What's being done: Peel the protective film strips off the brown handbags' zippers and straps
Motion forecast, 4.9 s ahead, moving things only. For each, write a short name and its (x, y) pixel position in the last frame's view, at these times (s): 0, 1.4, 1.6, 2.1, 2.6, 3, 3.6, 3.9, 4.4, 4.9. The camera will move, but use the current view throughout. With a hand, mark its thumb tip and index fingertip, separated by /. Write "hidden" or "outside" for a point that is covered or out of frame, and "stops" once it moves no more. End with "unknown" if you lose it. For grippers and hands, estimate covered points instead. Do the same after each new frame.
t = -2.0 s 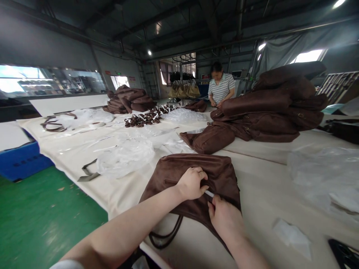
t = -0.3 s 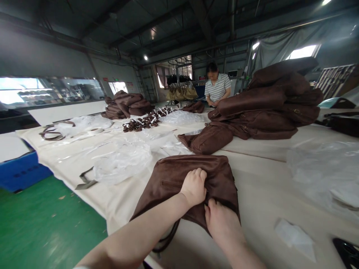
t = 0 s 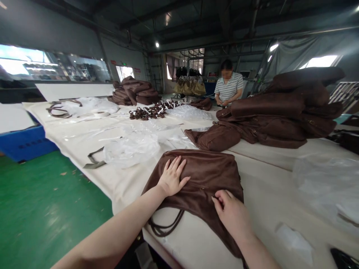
brown handbag: (199, 183) (199, 185) (199, 185) (190, 185) (225, 187) (216, 180) (217, 185) (218, 191) stops
white protective film sleeve: hidden hidden hidden hidden hidden hidden hidden (209, 197) (125, 266) (135, 264)
left hand: (190, 176)/(188, 159) (188, 179)/(185, 162) (187, 178)/(184, 161) (157, 189)/(152, 179) (193, 177)/(186, 169) (189, 171)/(182, 172) (187, 170)/(183, 172) (170, 179)/(182, 179) (140, 198)/(147, 207) (155, 214)/(152, 221)
right hand: (216, 198)/(217, 200) (208, 199)/(207, 202) (169, 235)/(166, 222) outside (169, 243)/(176, 235) (358, 200)/(357, 200) outside (221, 241)/(201, 229) (155, 268)/outside (157, 237)/(163, 241)

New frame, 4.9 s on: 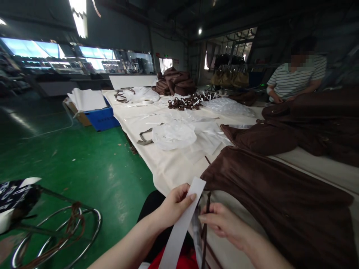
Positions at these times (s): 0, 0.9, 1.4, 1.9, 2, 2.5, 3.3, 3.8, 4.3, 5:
white protective film sleeve: (181, 228) (163, 245) (161, 248) (156, 245) (157, 245) (161, 240) (165, 255) (148, 237) (167, 224) (170, 221)
left hand: (198, 195)/(192, 200) (193, 225)/(184, 228) (192, 230)/(183, 232) (188, 219)/(177, 223) (190, 219)/(180, 223) (195, 212)/(184, 222) (200, 213)/(185, 220) (196, 207)/(181, 213) (202, 194)/(192, 203) (203, 192)/(192, 199)
right hand: (197, 215)/(201, 221) (220, 195)/(217, 193) (218, 196)/(217, 193) (213, 204)/(212, 200) (211, 204)/(209, 200) (221, 191)/(211, 195) (207, 202)/(208, 197) (210, 203)/(201, 191) (210, 199)/(203, 187) (217, 200)/(213, 188)

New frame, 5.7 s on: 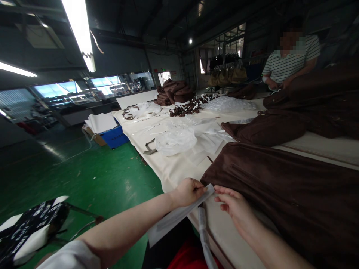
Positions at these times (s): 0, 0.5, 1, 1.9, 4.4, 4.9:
brown handbag: (280, 187) (280, 187) (280, 187) (280, 187) hidden (264, 183)
white protective film sleeve: (178, 215) (179, 222) (180, 220) (178, 217) hidden (176, 225)
left hand: (207, 189)/(196, 196) (210, 190)/(204, 199) (210, 188)/(206, 197) (216, 211)/(218, 204) unknown
right hand: (218, 196)/(215, 188) (216, 196)/(213, 191) (217, 196)/(214, 190) (212, 189)/(217, 198) unknown

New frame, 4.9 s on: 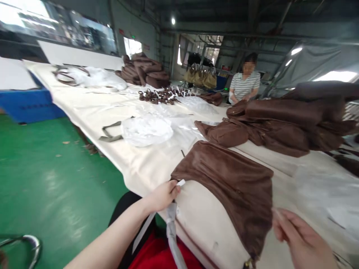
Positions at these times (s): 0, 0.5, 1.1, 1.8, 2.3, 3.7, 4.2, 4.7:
brown handbag: (230, 179) (230, 179) (230, 179) (230, 179) (230, 179) (230, 179) (239, 179) (236, 131)
white protective film sleeve: (149, 223) (153, 222) (158, 220) (154, 239) (145, 216) (169, 196) (164, 205) (217, 165)
piece of clear tape: (275, 212) (180, 183) (182, 184) hidden hidden hidden hidden hidden
left hand: (180, 187)/(178, 194) (178, 191)/(179, 197) (181, 182)/(178, 192) (181, 189)/(183, 201) (177, 196)/(177, 194) (170, 181)/(171, 190) (192, 172)/(188, 175) (250, 118)/(243, 115)
right hand: (259, 202)/(256, 205) (180, 183)/(183, 192) (180, 188)/(182, 195) (177, 191)/(179, 200) (184, 185)/(184, 195) (207, 181)/(211, 188) unknown

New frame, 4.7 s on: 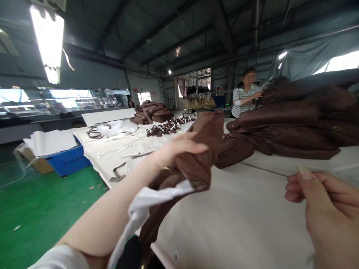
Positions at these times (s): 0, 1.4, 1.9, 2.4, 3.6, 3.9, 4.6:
brown handbag: (194, 157) (200, 179) (197, 186) stops
white protective film sleeve: hidden hidden hidden outside (180, 265) (188, 262) (141, 256)
left hand: (200, 144)/(202, 140) (193, 202)/(198, 185) (192, 202)/(197, 185) (192, 203)/(198, 186) (186, 215)/(184, 224) (185, 215)/(182, 222) (170, 218)/(167, 221)
right hand: (301, 169)/(295, 178) (253, 225)/(256, 229) outside outside (194, 245)/(202, 253) (207, 219)/(215, 227) (198, 238)/(199, 238)

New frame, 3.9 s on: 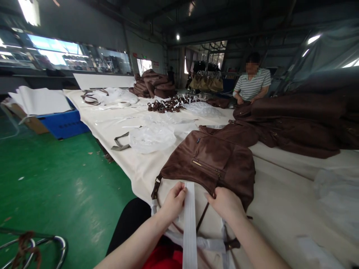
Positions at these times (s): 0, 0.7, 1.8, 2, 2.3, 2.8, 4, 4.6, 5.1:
brown handbag: (213, 166) (213, 166) (213, 166) (213, 166) (213, 166) (213, 166) (213, 166) (222, 172) (219, 172)
white protective film sleeve: (190, 224) (151, 216) (149, 241) (149, 240) (151, 240) (171, 224) (164, 223) (180, 209) (187, 200)
left hand: (189, 188)/(185, 193) (179, 189)/(175, 191) (181, 219)/(175, 220) (181, 216)/(174, 217) (185, 215)/(176, 216) (202, 199)/(188, 205) (202, 191)/(189, 198) (210, 185)/(202, 192) (212, 181)/(206, 188)
right hand: (207, 193)/(214, 200) (207, 209)/(206, 208) (211, 185)/(213, 183) (211, 185)/(213, 184) (207, 187)/(210, 187) (206, 188)/(207, 187) (214, 188)/(207, 186) (222, 187)/(216, 184) (223, 185)/(221, 190)

